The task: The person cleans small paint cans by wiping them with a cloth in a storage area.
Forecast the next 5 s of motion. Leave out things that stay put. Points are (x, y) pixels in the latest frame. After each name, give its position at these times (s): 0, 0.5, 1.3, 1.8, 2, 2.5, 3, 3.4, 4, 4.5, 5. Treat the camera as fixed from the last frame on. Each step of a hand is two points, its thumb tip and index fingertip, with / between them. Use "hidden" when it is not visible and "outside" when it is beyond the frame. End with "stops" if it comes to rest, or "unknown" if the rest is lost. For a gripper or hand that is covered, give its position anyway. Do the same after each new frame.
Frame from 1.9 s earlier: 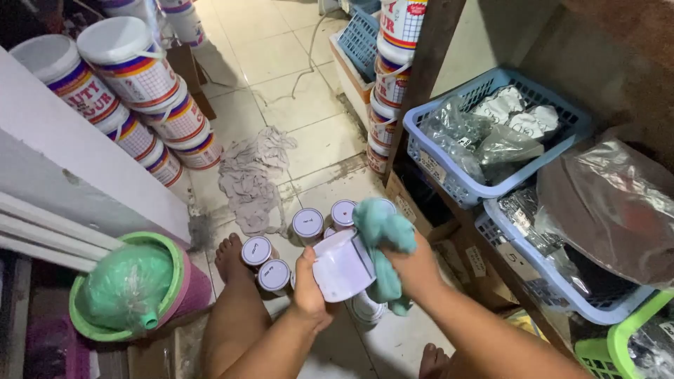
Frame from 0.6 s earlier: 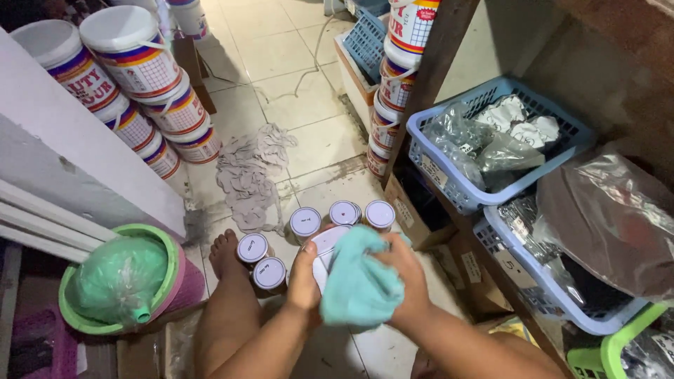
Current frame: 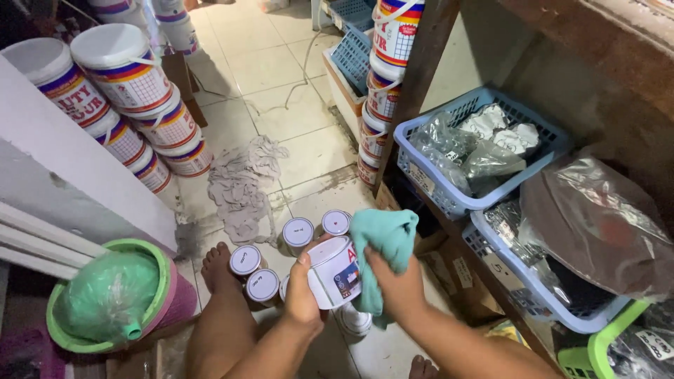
small white ABC paint can: (334, 273) (325, 269) (325, 259) (342, 277) (327, 272) (324, 256) (337, 274) (333, 267) (321, 268) (339, 281) (336, 278)
teal cloth: (381, 251) (360, 283) (344, 299) (373, 252) (358, 290) (348, 293) (378, 249) (376, 258) (356, 286) (378, 256) (381, 259)
left hand: (306, 257)/(330, 235) (306, 255)/(320, 236) (312, 256)/(323, 241) (317, 260)/(332, 242) (315, 257)/(326, 240) (313, 257)/(322, 237) (301, 253)/(339, 242) (301, 254)/(338, 246) (293, 251)/(340, 246) (297, 253)/(342, 249) (302, 260)/(327, 243)
right hand: (370, 257)/(370, 244) (355, 295)/(350, 265) (349, 298)/(345, 279) (376, 251)/(376, 237) (355, 309)/(349, 279) (354, 294)/(353, 272) (376, 255)/(375, 235) (368, 265)/(370, 246) (361, 289)/(359, 266) (379, 258)/(374, 240) (371, 260)/(369, 247)

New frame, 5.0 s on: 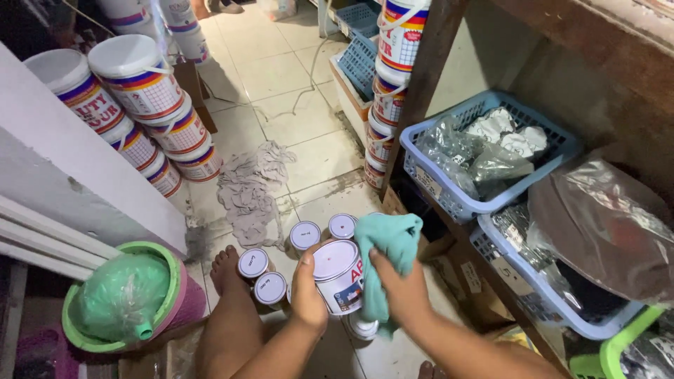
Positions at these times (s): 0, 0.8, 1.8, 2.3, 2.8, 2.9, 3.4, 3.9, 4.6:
small white ABC paint can: (340, 277) (343, 274) (332, 264) (348, 278) (344, 277) (334, 267) (336, 272) (354, 283) (335, 268)
teal cloth: (385, 258) (394, 265) (382, 277) (388, 251) (389, 258) (382, 279) (384, 268) (390, 254) (382, 266)
left hand: (307, 258)/(332, 242) (333, 270)/(333, 243) (327, 264)/(317, 238) (340, 278)/(334, 247) (337, 275)/(329, 246) (328, 268)/(319, 242) (329, 273)/(319, 244) (347, 287)/(341, 250) (324, 269)/(320, 240)
right hand: (376, 259)/(374, 246) (388, 257)/(387, 246) (374, 272)/(368, 265) (386, 238)/(383, 234) (390, 245)/(380, 242) (380, 273)/(372, 266) (381, 257)/(374, 246) (390, 239)/(381, 241) (381, 256)/(374, 245)

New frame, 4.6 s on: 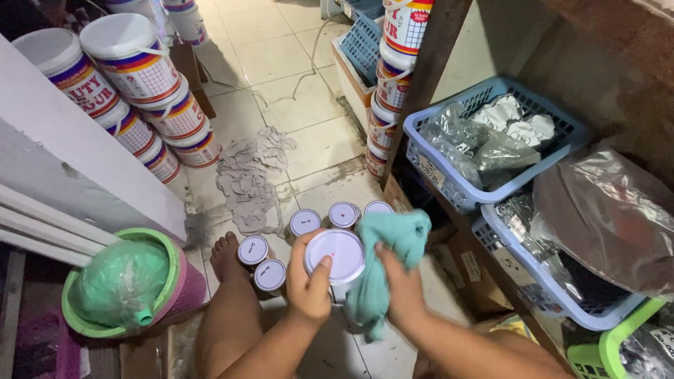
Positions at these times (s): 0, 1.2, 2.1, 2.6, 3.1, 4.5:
small white ABC paint can: (336, 262) (370, 302) (333, 251) (338, 251) (341, 262) (337, 269)
teal cloth: (384, 261) (380, 247) (379, 275) (381, 276) (387, 264) (380, 268)
left hand: (325, 264)/(322, 234) (361, 302)/(368, 265) (330, 257)/(313, 230) (339, 256)/(315, 231) (333, 259)/(319, 235) (311, 251)/(326, 236)
right hand: (383, 251)/(376, 240) (376, 238)/(363, 245) (374, 267)/(366, 258) (380, 268)/(370, 259) (394, 244)/(377, 244) (380, 256)/(369, 258)

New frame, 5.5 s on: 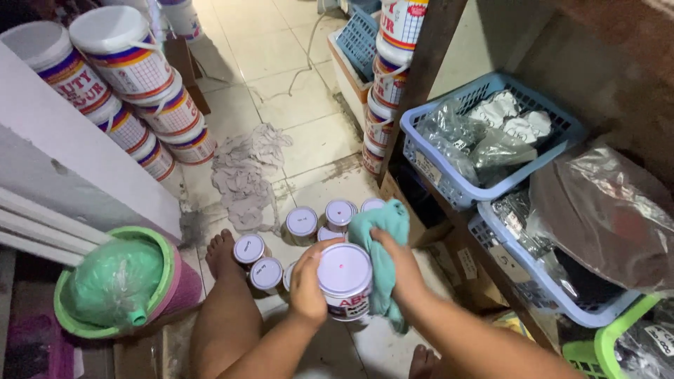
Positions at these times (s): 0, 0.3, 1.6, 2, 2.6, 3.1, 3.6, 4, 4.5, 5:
small white ABC paint can: (345, 281) (346, 279) (328, 262) (327, 260) (356, 293) (336, 274) (339, 276) (343, 277) (343, 279) (333, 269)
teal cloth: (382, 251) (385, 249) (375, 274) (373, 275) (383, 239) (384, 272) (382, 267) (383, 252) (386, 263) (378, 279)
left hand: (316, 258)/(340, 243) (313, 256)/(341, 241) (294, 248)/(315, 231) (298, 251)/(318, 231) (335, 277)/(359, 256) (307, 256)/(330, 238) (312, 252)/(334, 241) (313, 255)/(337, 242) (313, 258)/(338, 244) (303, 257)/(317, 237)
right hand: (379, 233)/(366, 244) (384, 238)/(374, 235) (366, 273)/(360, 264) (371, 270)/(362, 264) (383, 231)/(370, 236) (388, 261)/(375, 254) (384, 251)/(374, 245) (384, 241)/(373, 237) (394, 244)/(372, 249) (383, 273)/(371, 269)

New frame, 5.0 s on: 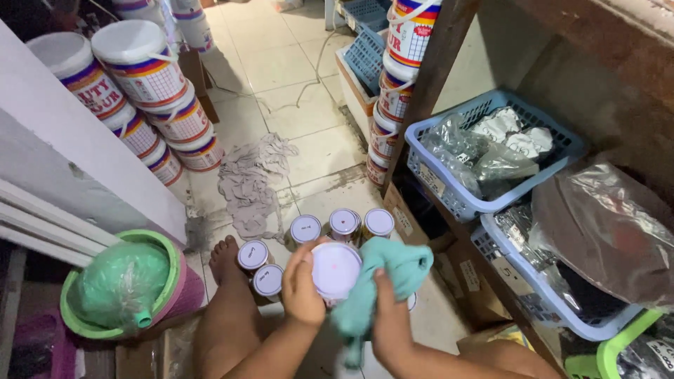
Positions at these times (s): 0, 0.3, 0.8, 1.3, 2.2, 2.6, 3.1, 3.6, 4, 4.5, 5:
small white ABC paint can: (335, 274) (341, 282) (338, 271) (346, 282) (348, 289) (343, 283) (326, 269) (329, 269) (332, 268) (346, 289) (348, 291)
teal cloth: (379, 284) (383, 275) (380, 283) (384, 263) (391, 257) (387, 267) (368, 299) (371, 288) (373, 288) (385, 257) (382, 257)
left hand: (306, 261)/(320, 241) (315, 259)/(337, 248) (311, 254)/(329, 241) (323, 262)/(343, 250) (323, 265)/(345, 254) (319, 264)/(337, 250) (305, 262)/(316, 238) (305, 261)/(316, 239) (307, 256)/(319, 237) (323, 270)/(340, 253) (326, 275)/(342, 255)
right hand: (384, 278)/(372, 274) (390, 261)/(374, 261) (380, 279)/(369, 275) (389, 248)/(374, 248) (396, 244)/(378, 253) (393, 254)/(375, 260) (367, 297)/(366, 284) (376, 272)/(363, 267) (375, 274)/(367, 265) (388, 245)/(375, 244) (384, 244)/(369, 243)

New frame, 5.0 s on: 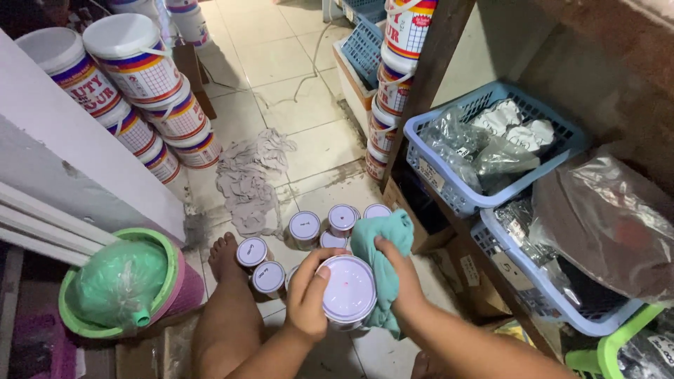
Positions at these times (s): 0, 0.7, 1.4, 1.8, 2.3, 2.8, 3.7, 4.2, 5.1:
small white ABC paint can: (348, 292) (318, 276) (331, 285) (333, 277) (318, 270) (330, 274) (325, 267) (323, 267) (331, 276)
teal cloth: (381, 256) (360, 284) (375, 264) (377, 254) (354, 277) (373, 245) (375, 285) (363, 287) (371, 250)
left hand: (325, 275)/(341, 255) (284, 246)/(318, 242) (292, 245)/(336, 248) (282, 240)/(331, 244) (293, 249)/(321, 247) (292, 254)/(315, 240) (300, 265)/(309, 238) (302, 264)/(309, 241) (296, 259)/(315, 241)
right hand: (383, 243)/(368, 241) (349, 298)/(359, 256) (373, 250)/(363, 243) (365, 259)/(374, 233) (357, 274)/(352, 254) (367, 254)/(366, 242) (362, 300)/(357, 291) (361, 302)/(365, 275) (367, 265)/(363, 253)

